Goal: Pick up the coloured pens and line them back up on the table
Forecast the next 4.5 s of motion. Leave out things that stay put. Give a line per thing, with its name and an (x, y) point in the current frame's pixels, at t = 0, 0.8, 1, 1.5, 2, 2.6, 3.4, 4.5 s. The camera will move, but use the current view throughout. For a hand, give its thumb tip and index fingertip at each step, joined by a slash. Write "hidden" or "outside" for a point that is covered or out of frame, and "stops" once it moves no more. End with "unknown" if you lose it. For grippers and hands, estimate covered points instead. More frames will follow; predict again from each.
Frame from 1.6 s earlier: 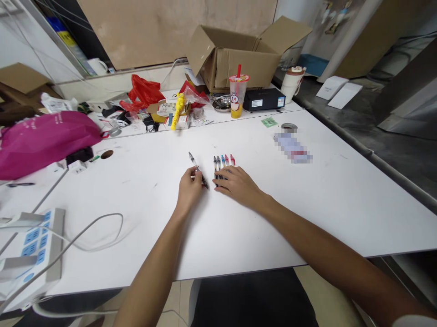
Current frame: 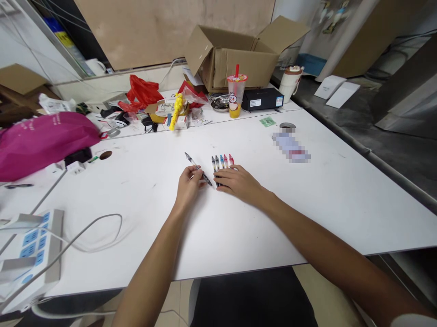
black gel pen: (199, 170) (207, 168) (205, 168) (206, 171) (208, 171) (211, 172) stops
left hand: (204, 170)/(201, 169) (204, 164)/(204, 162) (204, 164)/(202, 164) (203, 165)/(203, 171) (205, 166)/(205, 169) (207, 167)/(208, 169) stops
right hand: (218, 186)/(213, 183) (223, 175)/(231, 191) (221, 176)/(224, 190) (222, 175)/(224, 185) (223, 176)/(223, 180) (224, 176)/(221, 175) stops

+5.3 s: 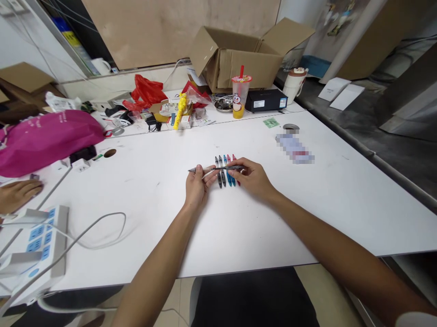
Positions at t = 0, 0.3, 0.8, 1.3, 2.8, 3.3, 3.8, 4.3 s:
left hand: (200, 163)/(207, 167) (190, 161)/(194, 167) (195, 160)/(195, 166) (201, 161)/(200, 166) (203, 162)/(204, 163) (200, 161)/(200, 164) (206, 163)/(202, 163) (215, 167)/(212, 168)
right hand: (229, 171)/(228, 168) (235, 166)/(237, 162) (238, 165)/(237, 164) (232, 169)/(232, 172) (232, 169)/(234, 175) (235, 167)/(231, 169) (231, 175)/(226, 172) (229, 175)/(227, 177)

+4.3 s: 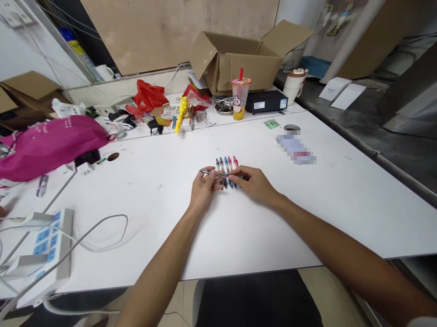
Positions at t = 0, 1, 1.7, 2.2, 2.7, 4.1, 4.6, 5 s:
black gel pen: (222, 174) (219, 174) (219, 173) (218, 174) (217, 175) (209, 179) stops
black gel pen: (220, 174) (220, 174) (220, 174) (220, 174) (220, 174) (220, 174) (222, 173) (222, 163)
left hand: (216, 170)/(214, 170) (212, 167)/(209, 172) (214, 169)/(210, 171) (214, 169)/(210, 170) (214, 170)/(210, 167) (210, 169)/(204, 165) (211, 167)/(207, 164) (208, 162)/(207, 165)
right hand: (230, 177)/(229, 178) (231, 176)/(230, 178) (230, 176)/(232, 185) (228, 179)/(230, 184) (227, 180)/(227, 190) (224, 188)/(217, 184) (225, 183)/(215, 178) (231, 179)/(221, 173)

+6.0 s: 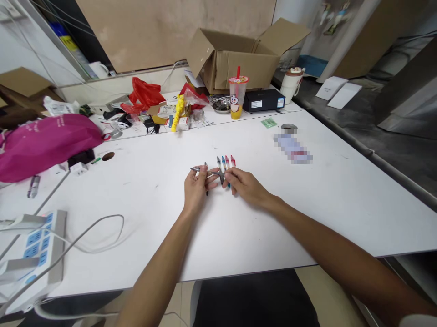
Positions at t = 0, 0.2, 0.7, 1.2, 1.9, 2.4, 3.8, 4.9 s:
left hand: (207, 164)/(208, 169) (207, 165)/(208, 170) (206, 165)/(206, 170) (204, 165)/(210, 172) (194, 165)/(202, 170) (185, 163)/(192, 171) (187, 162)/(195, 167) (197, 163)/(200, 168)
right hand: (224, 176)/(224, 184) (224, 178)/(226, 177) (225, 175)/(226, 170) (228, 176)/(225, 179) (231, 171)/(228, 165) (240, 161)/(243, 161) (232, 168)/(234, 173) (230, 176)/(226, 172)

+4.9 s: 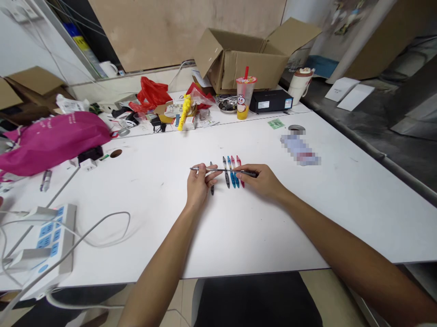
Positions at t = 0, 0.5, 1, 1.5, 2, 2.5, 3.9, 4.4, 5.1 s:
black gel pen: (221, 170) (224, 173) (222, 172) (221, 172) (221, 172) (220, 174) (214, 180) (216, 182) (219, 179)
left hand: (204, 162)/(206, 167) (215, 165)/(215, 169) (216, 166)/(214, 170) (214, 165)/(212, 170) (216, 165)/(214, 169) (217, 166)/(215, 170) (211, 166)/(204, 160) (213, 166)/(205, 162) (210, 171)/(210, 169)
right hand: (237, 175)/(232, 172) (234, 179)/(231, 173) (235, 176)/(234, 174) (234, 176)/(235, 181) (233, 177)/(235, 183) (232, 179)/(237, 189) (231, 186)/(226, 179) (231, 195)/(220, 181) (221, 198)/(215, 189)

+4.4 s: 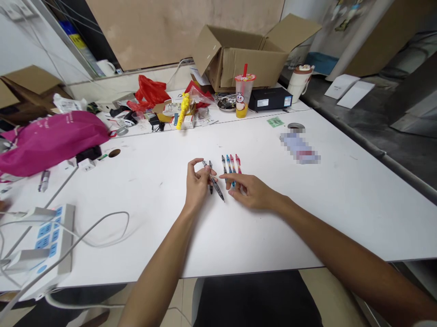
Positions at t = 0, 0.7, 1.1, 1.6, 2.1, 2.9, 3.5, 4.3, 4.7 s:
left hand: (211, 165)/(204, 161) (209, 170)/(209, 168) (212, 178)/(213, 174) (211, 176)/(212, 173) (209, 172)/(211, 173) (217, 166)/(216, 167) (215, 164)/(214, 167) stops
right hand: (230, 194)/(218, 180) (220, 197)/(213, 188) (218, 195)/(213, 187) (226, 187)/(219, 176) (230, 173)/(224, 170) (231, 170)/(226, 186) (233, 174)/(232, 184) (230, 176)/(231, 165) (231, 175)/(230, 173)

